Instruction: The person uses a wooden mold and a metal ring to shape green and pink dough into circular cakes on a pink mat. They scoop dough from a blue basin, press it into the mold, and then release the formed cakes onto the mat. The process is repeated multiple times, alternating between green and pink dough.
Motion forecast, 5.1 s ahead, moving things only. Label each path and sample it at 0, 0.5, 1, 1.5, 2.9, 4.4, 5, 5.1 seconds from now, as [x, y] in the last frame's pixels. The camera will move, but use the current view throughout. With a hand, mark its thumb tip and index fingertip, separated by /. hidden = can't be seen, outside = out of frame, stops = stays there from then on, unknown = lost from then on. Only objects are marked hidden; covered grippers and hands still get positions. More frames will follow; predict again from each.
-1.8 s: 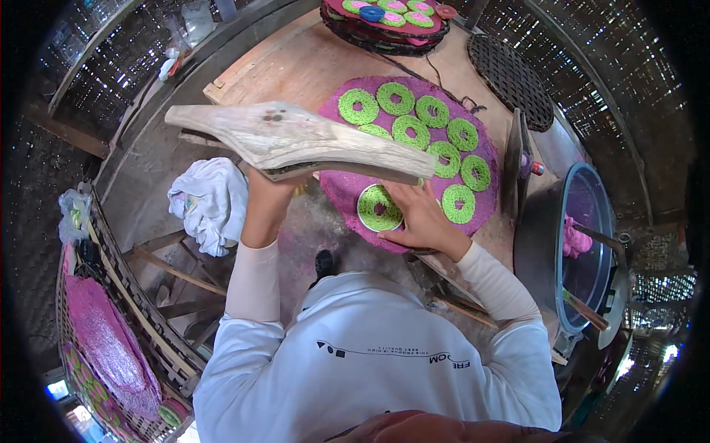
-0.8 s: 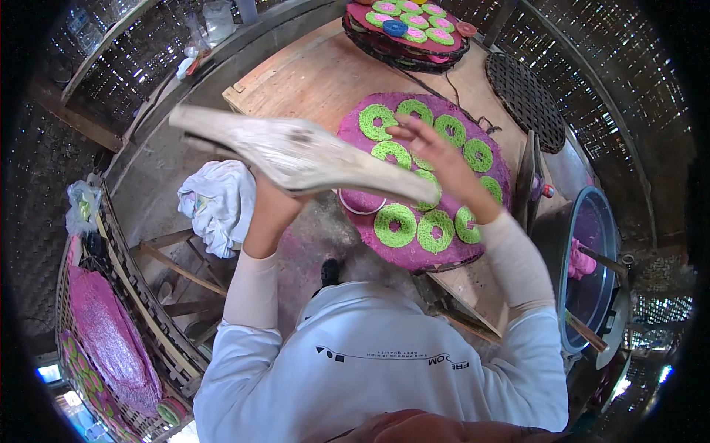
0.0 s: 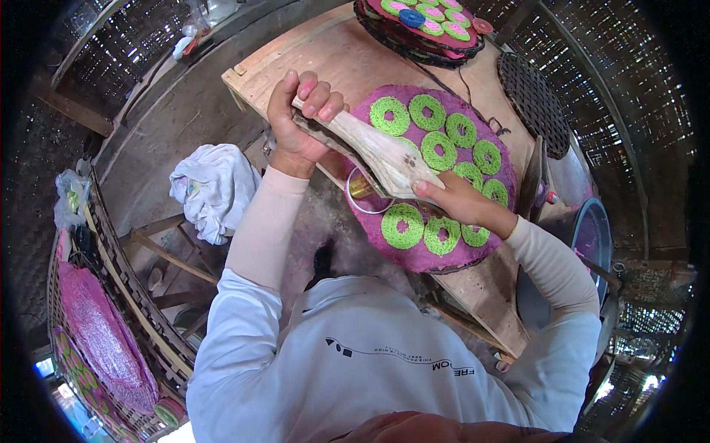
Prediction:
light wooden press plunger: [394, 161] [407, 165] [423, 168] [444, 162] [579, 265] [594, 209] [585, 205] [590, 209]
light wooden press mold with brass barrel: [372, 183] [387, 189] [393, 181] [416, 168] [481, 194] [572, 251] [566, 250] [572, 251]
light brown wooden spatula: [581, 342] [581, 342] [581, 342] [581, 342] [581, 342] [563, 329] [544, 315] [547, 321]
left hand: [292, 71]/[299, 97] [313, 90]/[314, 114] [364, 95]/[397, 107] [382, 185]/[389, 178] [461, 253]/[493, 241] [584, 226]/[586, 206] [583, 203]/[580, 225] [588, 205]/[584, 229]
right hand: [415, 183]/[428, 207] [426, 187]/[450, 208] [443, 206]/[452, 216] [455, 202]/[455, 213] [558, 270]/[593, 244] [566, 329]/[564, 327] [542, 306]/[540, 306] [546, 309]/[545, 307]

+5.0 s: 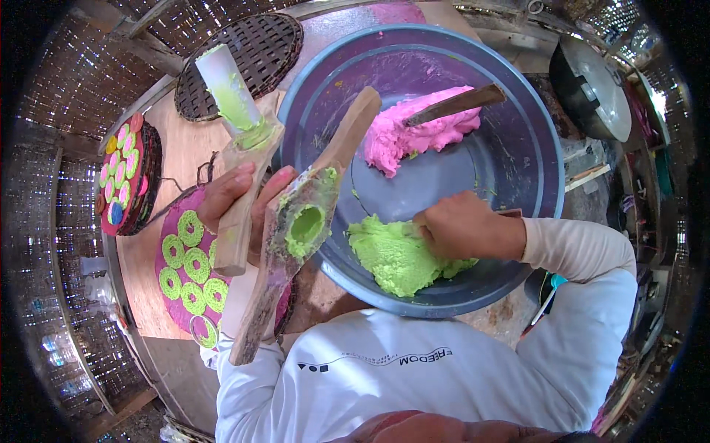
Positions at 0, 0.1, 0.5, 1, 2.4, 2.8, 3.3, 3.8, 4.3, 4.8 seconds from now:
light wooden press plunger: [248, 155] [256, 148] [249, 152] [207, 173] [172, 232] [108, 256] [113, 225] [116, 209] [181, 346] [210, 390]
light wooden press mold with brass barrel: [302, 225] [306, 217] [301, 221] [262, 237] [228, 268] [139, 268] [149, 242] [144, 233] [102, 347] [121, 327]
light brown wooden spatula: [466, 221] [472, 228] [485, 240] [433, 203] [310, 439] outside [216, 410] [265, 410] [522, 278] [488, 301]
left hand: [242, 162]/[289, 164] [241, 160]/[293, 164] [244, 162]/[297, 164] [208, 206]/[219, 175] [236, 265]/[210, 247] [158, 268]/[138, 249] [174, 246]/[157, 234] [151, 238]/[134, 222] [117, 350]/[100, 325] [127, 334]/[115, 308]
right hand: [435, 232]/[437, 229] [436, 239]/[437, 234] [442, 257]/[436, 248] [418, 217]/[420, 212] [306, 335]/[278, 304] [320, 406]/[294, 403] [289, 356]/[281, 341] [354, 362]/[346, 346] [475, 234]/[478, 228] [219, 378]/[186, 378]

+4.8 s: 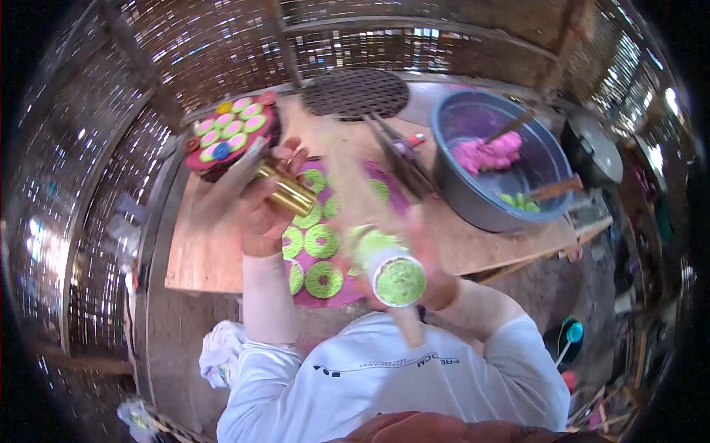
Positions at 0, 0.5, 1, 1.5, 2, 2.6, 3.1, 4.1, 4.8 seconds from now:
light wooden press plunger: [375, 244] [295, 189] [278, 225] [244, 229] [260, 243] [246, 260] [266, 222] [171, 251] [168, 241]
light wooden press mold with brass barrel: [261, 177] [258, 251] [276, 252] [239, 257] [255, 263] [245, 281] [267, 247] [185, 268] [185, 256]
white shaping ring: [280, 279] [280, 279] [280, 279] [280, 279] [280, 279] [280, 279] [280, 279] [283, 279] [260, 258]
left hand: [270, 183]/[270, 157] [307, 272]/[288, 245] [315, 269]/[295, 237] [177, 226]/[189, 208] [203, 233]/[211, 239] [186, 251]/[193, 257] [224, 249]/[235, 212] [197, 264]/[200, 268] [195, 247]/[198, 252]
right hand: [415, 205]/[344, 231] [323, 271]/[316, 154] [317, 264]/[307, 236] [308, 221]/[324, 246] [313, 238]/[332, 250] [292, 257]/[323, 266] [306, 229]/[327, 245] [306, 289]/[272, 260] [276, 277]/[248, 231]

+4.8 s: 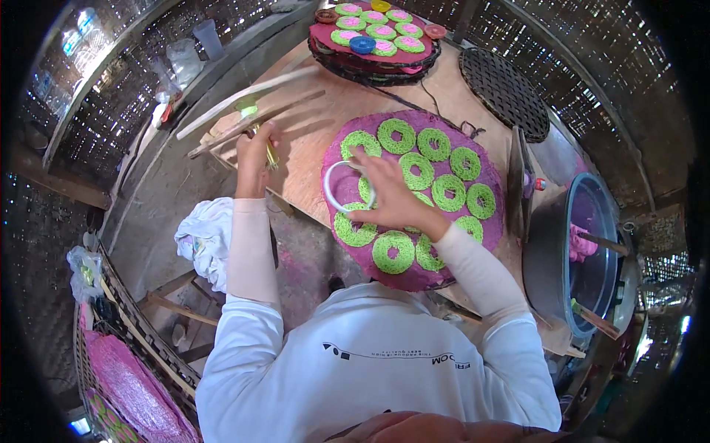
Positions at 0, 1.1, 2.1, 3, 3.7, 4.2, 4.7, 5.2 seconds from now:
light wooden press plunger: [244, 96] [271, 92] [284, 94] stops
light wooden press mold with brass barrel: [255, 126] [278, 119] [289, 113] stops
dark wooden press plunger: [516, 177] [516, 177] [400, 178] [365, 193] [411, 224] [432, 200] [430, 187] [437, 163]
dark wooden press mold with red nozzle: [529, 182] [529, 182] [377, 205] [356, 217] [400, 243] [416, 221] [418, 207] [417, 182]
white shaping ring: [348, 187] [511, 280] hidden [507, 287] stops
left hand: [272, 122]/[271, 129] [287, 116]/[287, 122] [292, 79]/[340, 93] [278, 134]/[288, 160] [345, 151]/[352, 178] [356, 113]/[363, 149] [373, 115]/[376, 139] [376, 111]/[415, 107]
right hand: [352, 219]/[355, 151] [506, 265]/[518, 242] [436, 204]/[410, 212] [396, 196]/[412, 231] [442, 232]/[448, 272] [464, 210]/[462, 247] [456, 195]/[463, 232] [470, 181]/[462, 213]

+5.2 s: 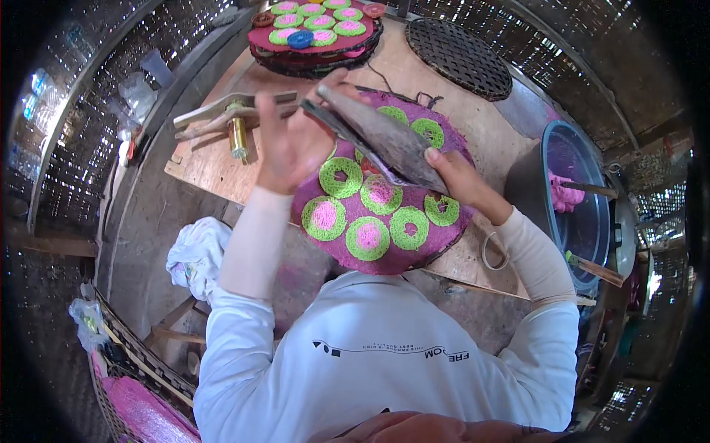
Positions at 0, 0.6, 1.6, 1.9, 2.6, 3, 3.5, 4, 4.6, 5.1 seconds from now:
dark wooden press plunger: [390, 138] [440, 210] [601, 73] [586, 99] [572, 102] [567, 96] [551, 93] [532, 88] [536, 109] [502, 75]
dark wooden press mold with red nozzle: [375, 163] [404, 217] [533, 121] [552, 144] [551, 148] [549, 137] [531, 139] [511, 136] [527, 155] [510, 115]
dark wooden spatula: [588, 188] [588, 188] [588, 188] [580, 194] [570, 180] [561, 212] [562, 194] [564, 215] [634, 235] [597, 234]
left hand: [298, 104]/[343, 89] [402, 200]/[393, 189] [548, 104]/[546, 89] [573, 141]/[566, 113] [559, 134]/[552, 102] [559, 130]/[552, 108] [540, 117]/[527, 97] [526, 121]/[509, 97] [539, 136]/[527, 110] [522, 112]/[514, 94]
right hand: [423, 150]/[426, 184] [456, 109]/[452, 112] [589, 145]/[580, 134] [561, 187]/[564, 184] [548, 173]/[548, 174] [539, 202]/[538, 200] [538, 186]/[539, 187] [542, 203]/[541, 203] [617, 227]/[617, 217] [575, 240]/[582, 222]

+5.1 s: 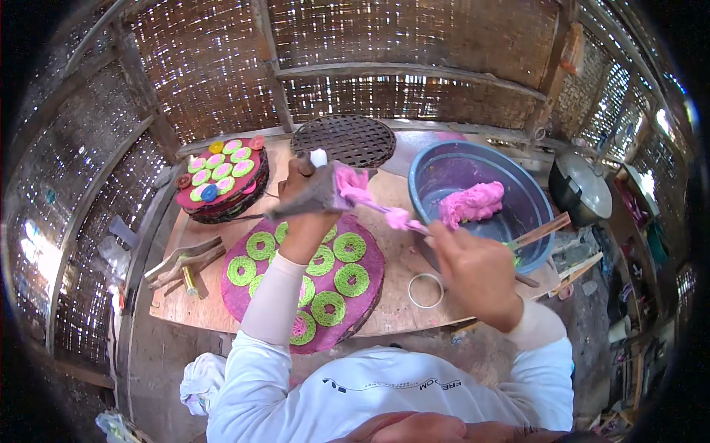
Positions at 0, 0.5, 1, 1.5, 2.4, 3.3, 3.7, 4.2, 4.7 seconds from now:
dark wooden press plunger: [313, 164] [322, 154] [328, 180] [320, 282] [279, 287] [246, 243] [249, 259] [245, 252] [272, 233]
dark wooden press mold with red nozzle: [336, 188] [344, 184] [255, 182] [226, 239] [266, 310] [243, 269] [250, 278] [247, 272] [273, 253]
dark wooden spatula: [433, 235] [411, 219] [507, 215] [493, 237] [493, 237] hidden hidden hidden hidden
left hand: [341, 180]/[333, 170] [355, 175]/[343, 161] [282, 183]/[268, 164] [258, 252]/[255, 225] [303, 336]/[298, 303] [167, 243]/[184, 231] [184, 254]/[196, 262] [178, 243]/[189, 253] [211, 219]/[220, 231]
right hand: [438, 249]/[436, 230] [417, 238]/[419, 223] [484, 210]/[487, 211] [370, 236]/[302, 269] [289, 331]/[282, 261] [282, 239]/[292, 268] [275, 254]/[301, 271] [274, 246]/[295, 259] [295, 226]/[315, 248]

